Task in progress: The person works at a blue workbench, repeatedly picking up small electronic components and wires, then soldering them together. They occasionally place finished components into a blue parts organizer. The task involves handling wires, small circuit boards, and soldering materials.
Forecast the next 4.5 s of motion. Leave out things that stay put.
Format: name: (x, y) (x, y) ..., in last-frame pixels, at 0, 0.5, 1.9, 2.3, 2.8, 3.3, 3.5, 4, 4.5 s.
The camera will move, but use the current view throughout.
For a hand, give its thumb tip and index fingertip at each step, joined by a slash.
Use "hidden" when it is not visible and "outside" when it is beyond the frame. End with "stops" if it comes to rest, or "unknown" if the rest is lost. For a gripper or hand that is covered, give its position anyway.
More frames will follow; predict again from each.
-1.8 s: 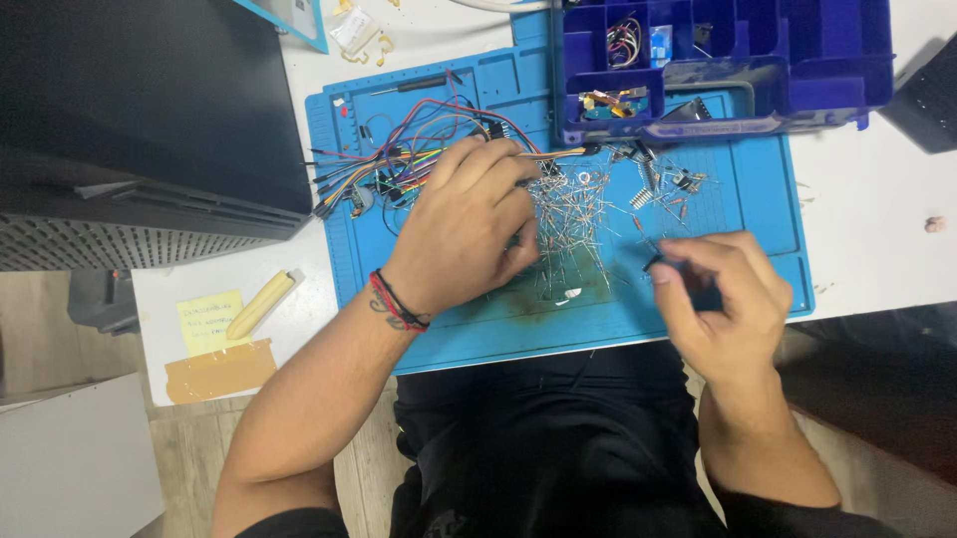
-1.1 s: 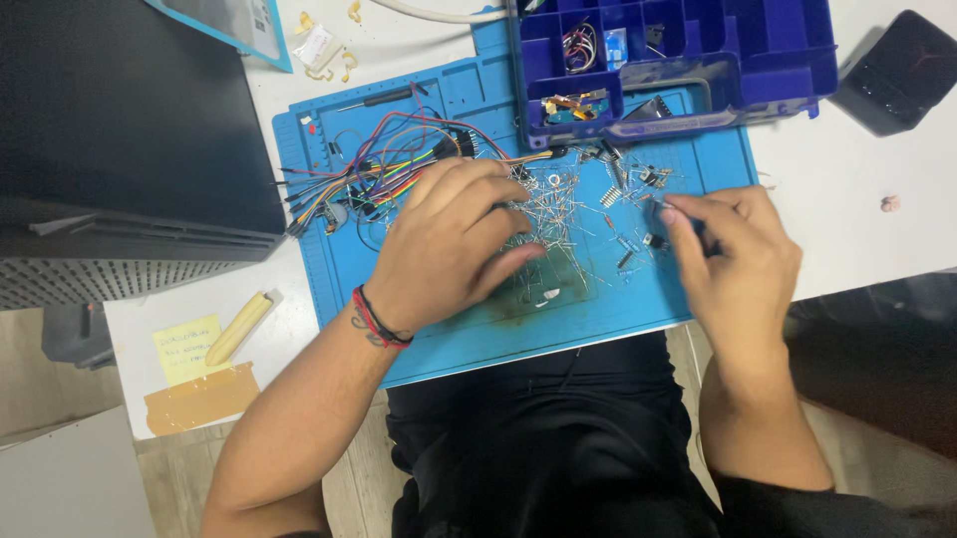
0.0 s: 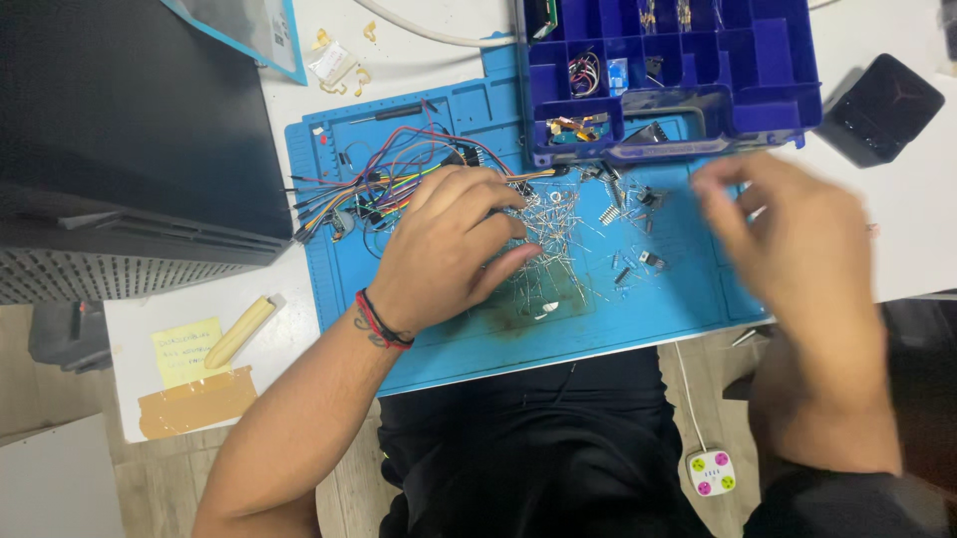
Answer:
left hand: (541, 250)/(518, 235) (531, 241)/(506, 229) (519, 229)/(501, 206) (507, 213)/(500, 211) (497, 211)/(498, 210) (500, 212)/(500, 204) (504, 220)/(503, 206) stops
right hand: (702, 177)/(708, 178) outside (520, 204)/(523, 198) (522, 205)/(526, 193) (513, 210)/(521, 202) (518, 203)/(526, 195) (524, 205)/(529, 202) stops

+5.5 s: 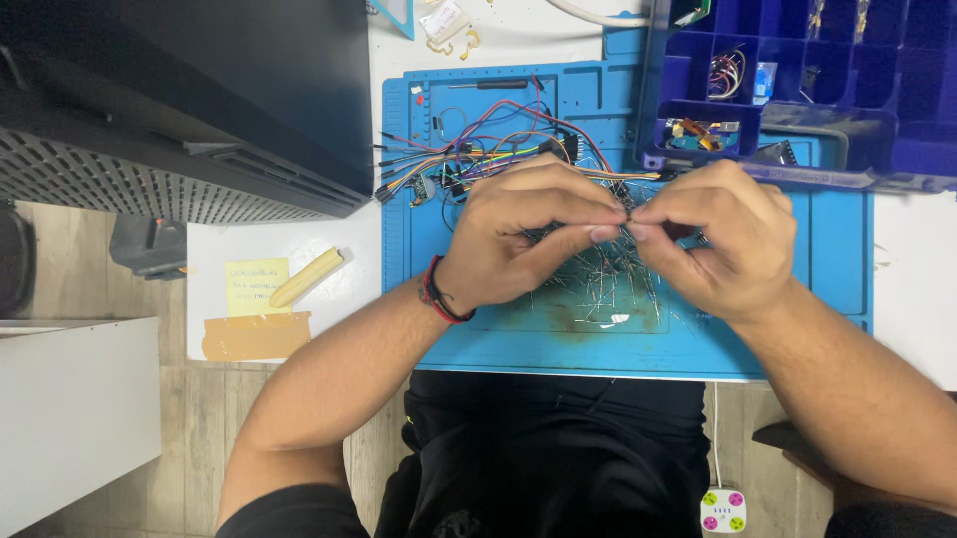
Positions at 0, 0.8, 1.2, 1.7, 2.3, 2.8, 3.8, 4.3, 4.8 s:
small resistor with wire leads: (627, 223) (615, 195) outside hidden hidden hidden hidden hidden hidden
left hand: (610, 230)/(619, 228) (605, 203)/(609, 196) (587, 181)/(582, 175) (547, 165)/(554, 112) (550, 169)/(572, 129) (555, 174)/(584, 143) (615, 216)/(616, 208) (615, 218)/(614, 212) (598, 225)/(623, 198)
right hand: (635, 216)/(644, 215) (634, 183)/(633, 178) outside (703, 140)/(713, 121) (619, 256)/(608, 218) (619, 253)/(593, 215) (631, 208)/(646, 202) (633, 206)/(638, 207) (636, 200)/(648, 201)

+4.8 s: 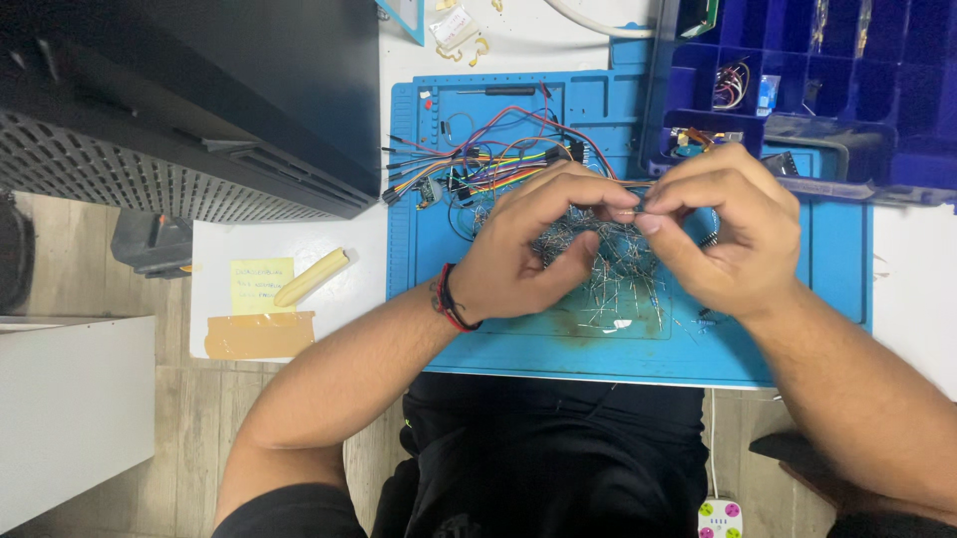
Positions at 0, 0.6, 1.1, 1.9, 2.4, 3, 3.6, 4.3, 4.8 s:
small resistor with wire leads: (639, 211) (624, 215) (627, 213) (621, 219) (628, 212) outside hidden hidden hidden
left hand: (604, 230)/(628, 204) (619, 225)/(616, 214) (622, 220)/(624, 210) (614, 211)/(625, 210) (617, 214)/(624, 212) (610, 184)/(606, 185) (557, 171)/(591, 154) (578, 226)/(570, 215) (582, 235)/(572, 213)
right hand: (640, 207)/(652, 207) (616, 225)/(637, 204) (615, 231)/(643, 203) (631, 205)/(629, 214) (639, 203)/(639, 215) outside (874, 37)/(875, 10) (610, 217)/(629, 226) (615, 208)/(624, 213)

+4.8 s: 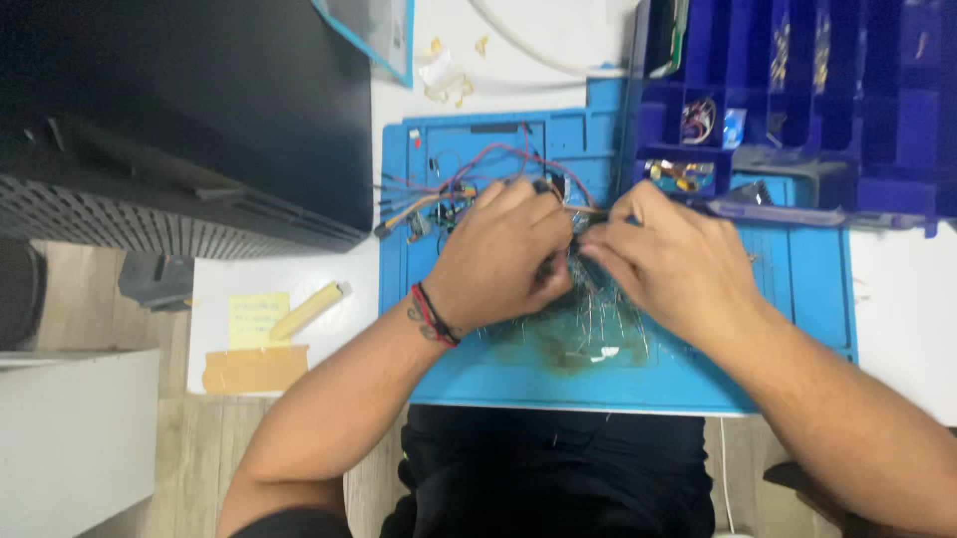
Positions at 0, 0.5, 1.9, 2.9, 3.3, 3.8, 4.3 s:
left hand: (566, 266)/(555, 245) (584, 251)/(586, 229) (579, 225)/(577, 225) (588, 247)/(591, 239) (588, 247)/(594, 233) (593, 256)/(597, 245) (588, 257)/(587, 251)
right hand: (595, 239)/(604, 244) (596, 232)/(596, 231) (611, 237)/(640, 195) (598, 238)/(606, 238) (601, 239)/(601, 240) (603, 239)/(608, 245) (596, 244)/(596, 250)

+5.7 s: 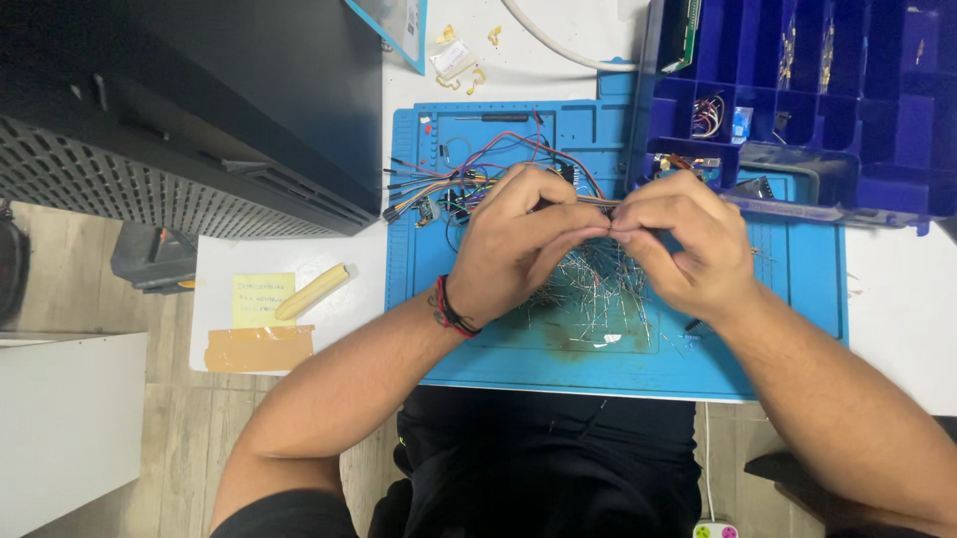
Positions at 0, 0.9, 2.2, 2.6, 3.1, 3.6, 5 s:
small resistor with wire leads: (610, 229) (797, 66) hidden hidden hidden hidden hidden
left hand: (594, 225)/(605, 220) (592, 215)/(581, 176) (544, 206)/(543, 210) (548, 197)/(542, 206) (540, 213)/(544, 204) (521, 221)/(549, 186) (586, 211)/(593, 201)
right hand: (617, 222)/(612, 226) (816, 75)/(822, 76) (599, 246)/(590, 220) (570, 250)/(576, 222) (578, 228)/(583, 225) (596, 215)/(595, 218) (621, 196)/(610, 191)

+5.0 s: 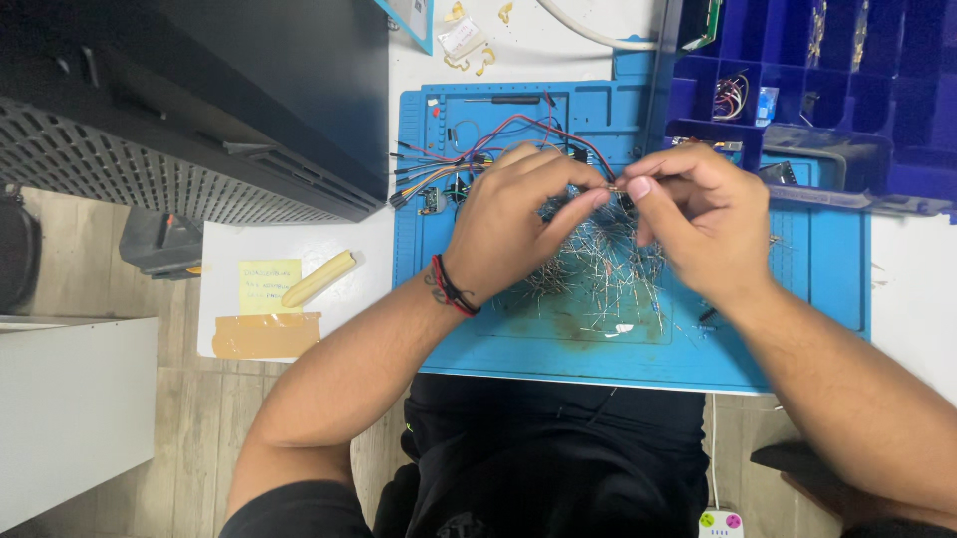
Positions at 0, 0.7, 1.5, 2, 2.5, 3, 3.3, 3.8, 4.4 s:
right hand: (638, 180)/(626, 174) (636, 185)/(636, 171) (637, 184)/(640, 170) (640, 192)/(649, 176) (630, 189)/(632, 187) (632, 184)/(630, 187) (645, 178)/(643, 180) (619, 193)/(619, 187) (624, 186)/(621, 185)

